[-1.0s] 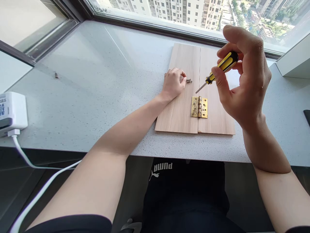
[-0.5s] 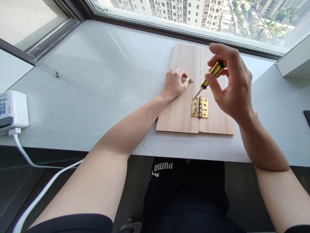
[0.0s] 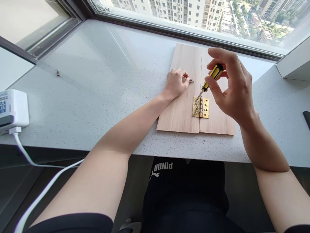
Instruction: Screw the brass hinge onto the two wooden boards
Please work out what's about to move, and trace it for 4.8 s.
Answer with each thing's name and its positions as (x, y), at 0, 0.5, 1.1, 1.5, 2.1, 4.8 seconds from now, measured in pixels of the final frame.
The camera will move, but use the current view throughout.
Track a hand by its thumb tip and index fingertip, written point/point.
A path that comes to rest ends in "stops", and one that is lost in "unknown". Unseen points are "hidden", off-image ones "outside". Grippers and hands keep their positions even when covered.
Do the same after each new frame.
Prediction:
yellow and black screwdriver: (210, 80) (207, 82) (206, 83) (207, 84) (201, 83) (200, 86)
right hand: (208, 79)/(204, 54) (206, 80)/(198, 61) (205, 81)/(198, 65) (204, 78)/(201, 71) (195, 71)/(190, 67) (186, 76)/(197, 79)

